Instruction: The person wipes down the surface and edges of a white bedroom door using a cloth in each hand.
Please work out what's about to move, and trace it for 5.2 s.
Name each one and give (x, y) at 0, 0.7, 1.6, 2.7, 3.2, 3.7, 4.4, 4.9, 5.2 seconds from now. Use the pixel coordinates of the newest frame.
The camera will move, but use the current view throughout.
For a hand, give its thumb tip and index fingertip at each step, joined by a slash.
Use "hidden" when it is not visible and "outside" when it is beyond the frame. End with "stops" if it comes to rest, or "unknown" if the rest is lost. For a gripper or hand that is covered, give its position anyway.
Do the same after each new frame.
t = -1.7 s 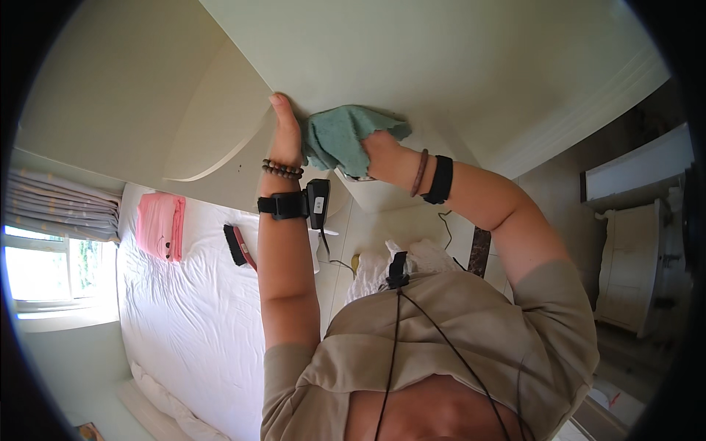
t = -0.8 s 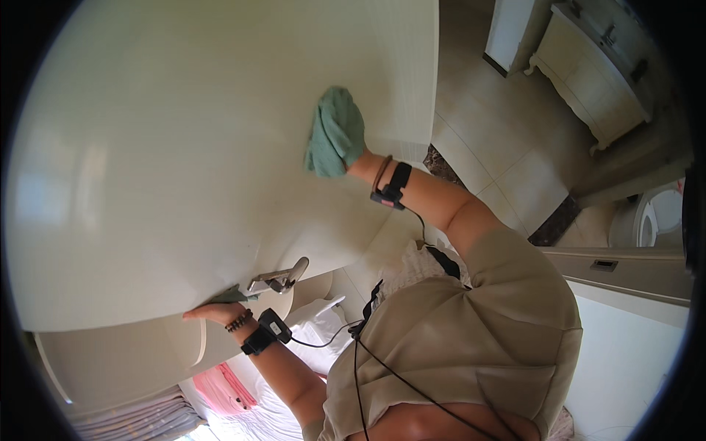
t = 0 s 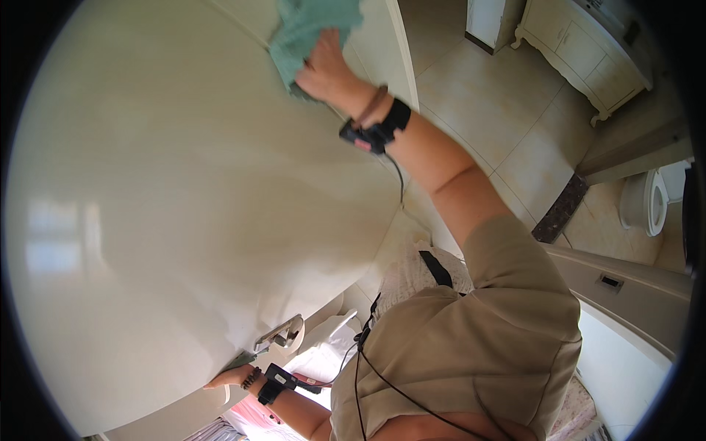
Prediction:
green cleaning cloth: (309, 31) (368, 187) (274, 330) (520, 374) (519, 394) (521, 439) outside stops
green cleaning cloth: (239, 361) (240, 357) (280, 348) (439, 346) (489, 364) (427, 162) (407, 109) (422, 154) (426, 100)
white door with lever handle: (210, 209) (238, 237) (220, 348) (624, 288) (620, 277) (605, 214) (603, 215) (596, 226) (594, 227)
left hand: (202, 383)/(197, 358) (203, 383)/(201, 352) (242, 338)/(258, 322) (462, 377)/(483, 321) (497, 431)/(543, 352) (461, 155)/(443, 118) (411, 96)/(412, 95) (422, 136)/(426, 140) (443, 169)/(451, 131)
right hand: (293, 52)/(288, 40) (365, 173)/(370, 168) (269, 337)/(281, 331) (515, 370)/(520, 348) (532, 384)/(539, 365) (570, 417)/(584, 400) outside outside outside

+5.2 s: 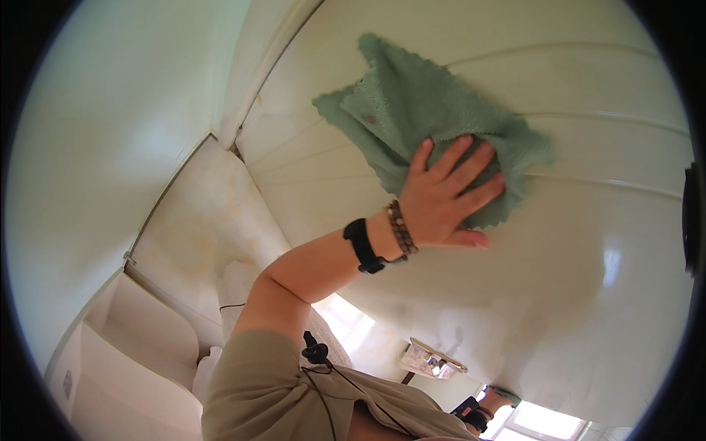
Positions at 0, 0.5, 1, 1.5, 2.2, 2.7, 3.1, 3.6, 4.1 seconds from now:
green cleaning cloth: (505, 395) (500, 389) (488, 361) (447, 290) (487, 271) (435, 266) (494, 315) (509, 318) (527, 298)
green cleaning cloth: (428, 123) (360, 158) (390, 240) (358, 173) (310, 103) (436, 114) (459, 222) (452, 232) (488, 297)
white door with lever handle: (463, 209) (468, 210) (494, 233) (498, 217) (533, 223) (538, 245) (565, 323) stops
left hand: (488, 241)/(476, 184) (430, 183)/(370, 142) (401, 279)/(400, 255) (372, 198)/(370, 178) (332, 128)/(319, 107) (449, 154)/(426, 119) (482, 234)/(455, 204) (494, 211)/(482, 198) (550, 257)/(538, 252)
right hand: (521, 387)/(519, 376) (517, 385)/(519, 371) (491, 366)/(497, 354) (426, 282)/(449, 271) (477, 256)/(484, 250) (433, 254)/(437, 256) (506, 295)/(511, 296) (514, 298)/(516, 298) (532, 288)/(535, 284)

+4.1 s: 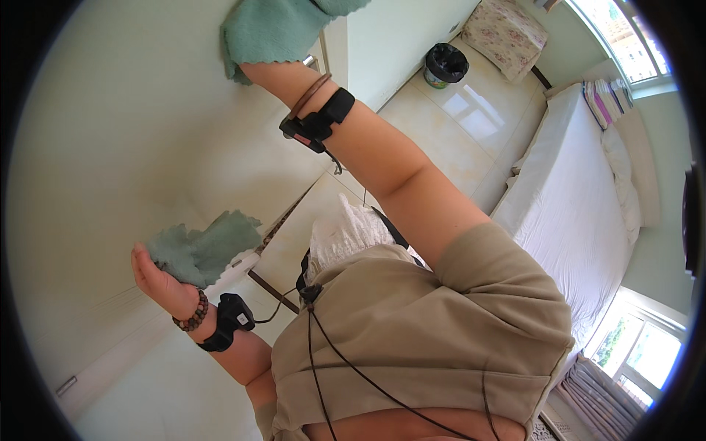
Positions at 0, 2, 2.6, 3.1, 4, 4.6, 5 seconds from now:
green cleaning cloth: (276, 28) (300, 1) outside (115, 184) (138, 316) (165, 129) (241, 92)
green cleaning cloth: (204, 248) hidden (230, 312) (244, 315) (198, 374) (112, 381) (114, 318)
right hand: (247, 38)/(246, 28) (257, 33)/(259, 10) (167, 46)/(152, 25) (135, 204)/(118, 202) (147, 302)/(142, 301) (158, 195)/(162, 157) (191, 132)/(199, 121)

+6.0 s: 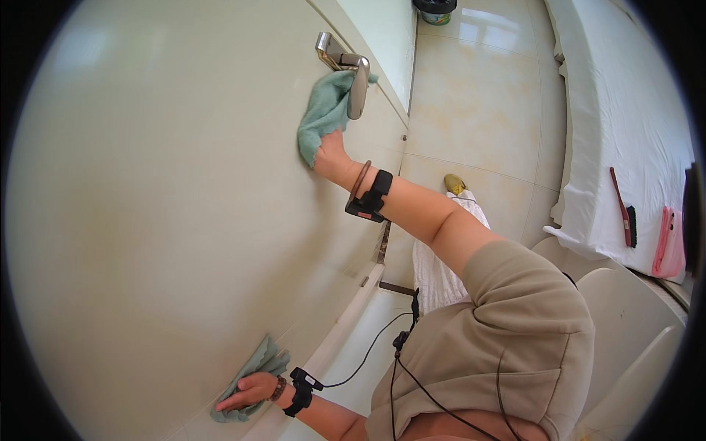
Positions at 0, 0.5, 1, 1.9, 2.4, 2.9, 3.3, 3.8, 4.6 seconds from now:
green cleaning cloth: (327, 110) (328, 149) (363, 123) (326, 114) (322, 147) (318, 150) (319, 137) stops
green cleaning cloth: (256, 381) (259, 380) (292, 352) (321, 294) (329, 277) (318, 335) (297, 361) (333, 333) (350, 327)
right hand: (309, 142)/(306, 130) (313, 175)/(314, 165) (336, 140)/(336, 131) (327, 172)/(317, 163) (311, 183)/(296, 173) (324, 160)/(309, 155) (327, 151)/(312, 145) stops

